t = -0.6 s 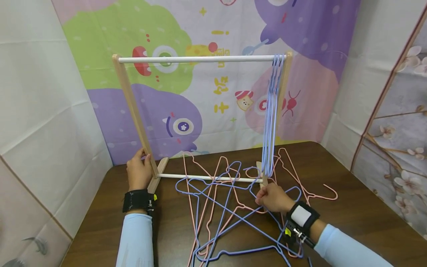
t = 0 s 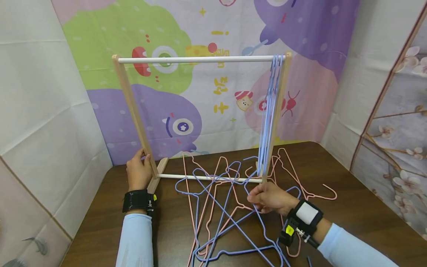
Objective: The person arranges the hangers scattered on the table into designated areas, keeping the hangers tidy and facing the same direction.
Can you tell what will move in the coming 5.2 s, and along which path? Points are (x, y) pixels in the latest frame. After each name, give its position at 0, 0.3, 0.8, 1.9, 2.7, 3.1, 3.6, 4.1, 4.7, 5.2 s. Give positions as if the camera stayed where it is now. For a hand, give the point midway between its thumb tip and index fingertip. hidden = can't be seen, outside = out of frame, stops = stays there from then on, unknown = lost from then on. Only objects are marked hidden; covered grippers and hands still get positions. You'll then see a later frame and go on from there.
blue wire hanger: (244, 211) (239, 211) (235, 208) (219, 183) (240, 136) (250, 123) (260, 117) (258, 118) (263, 123) (263, 123)
right hand: (244, 196) (239, 197) (229, 197) (215, 166) (236, 118) (247, 108) (253, 106) (249, 110) (256, 138) (246, 169)

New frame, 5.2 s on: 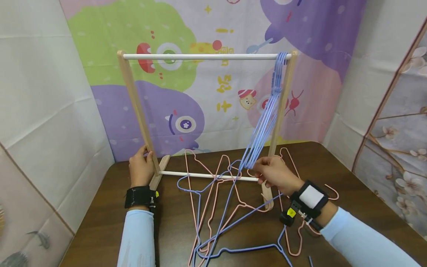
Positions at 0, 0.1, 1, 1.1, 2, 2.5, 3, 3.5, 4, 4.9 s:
blue wire hanger: (214, 203) (214, 203) (214, 203) (213, 203) (211, 200) (210, 191) (211, 182) (211, 175) (217, 163) (238, 122)
right hand: (249, 167) (245, 170) (200, 198) (198, 203) (196, 196) (204, 183) (204, 172) (205, 164) (209, 151) (232, 112)

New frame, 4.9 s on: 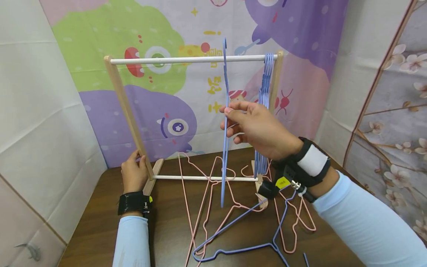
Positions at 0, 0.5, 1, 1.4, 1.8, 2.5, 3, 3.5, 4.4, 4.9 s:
blue wire hanger: (225, 122) (242, 115) (250, 120) (252, 123) (256, 124) (260, 124) (251, 121) stops
right hand: (220, 114) (237, 105) (243, 108) (245, 110) (249, 112) (258, 107) (277, 109) (262, 153) (241, 225) (249, 244)

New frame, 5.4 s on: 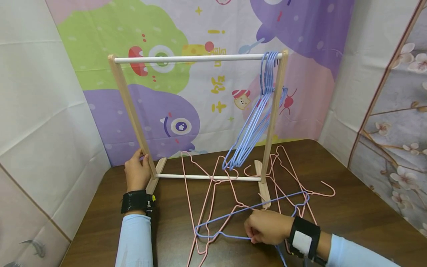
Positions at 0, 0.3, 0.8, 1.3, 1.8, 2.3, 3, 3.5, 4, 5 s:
blue wire hanger: (259, 220) (252, 212) (232, 217) (230, 221) (230, 221) (230, 221) (234, 217) (238, 206) (248, 207) (259, 211)
right hand: (249, 235) (241, 225) (224, 228) (220, 233) (230, 226) (253, 254) (259, 250) (264, 209) (266, 170) (258, 163)

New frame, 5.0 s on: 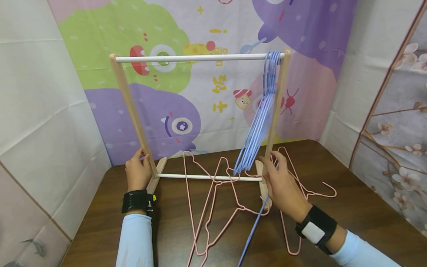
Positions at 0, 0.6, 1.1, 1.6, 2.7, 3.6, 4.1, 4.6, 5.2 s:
blue wire hanger: (260, 211) (277, 213) (278, 214) (277, 215) (254, 215) (218, 210) (209, 208) (204, 191) (212, 148)
right hand: (260, 164) (275, 160) (271, 174) (268, 181) (242, 182) (218, 182) (203, 180) (198, 161) (214, 108)

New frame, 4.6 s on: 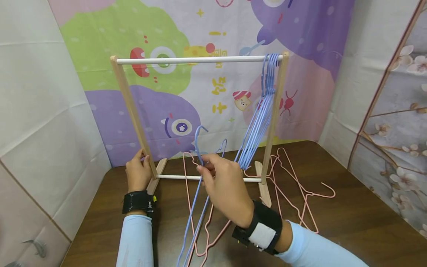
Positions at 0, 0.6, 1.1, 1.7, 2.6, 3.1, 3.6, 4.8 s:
blue wire hanger: (204, 191) (211, 149) (227, 118) (242, 116) (250, 118) (254, 120) stops
right hand: (198, 162) (213, 109) (228, 82) (246, 83) (253, 90) (273, 84) (292, 110) (269, 170)

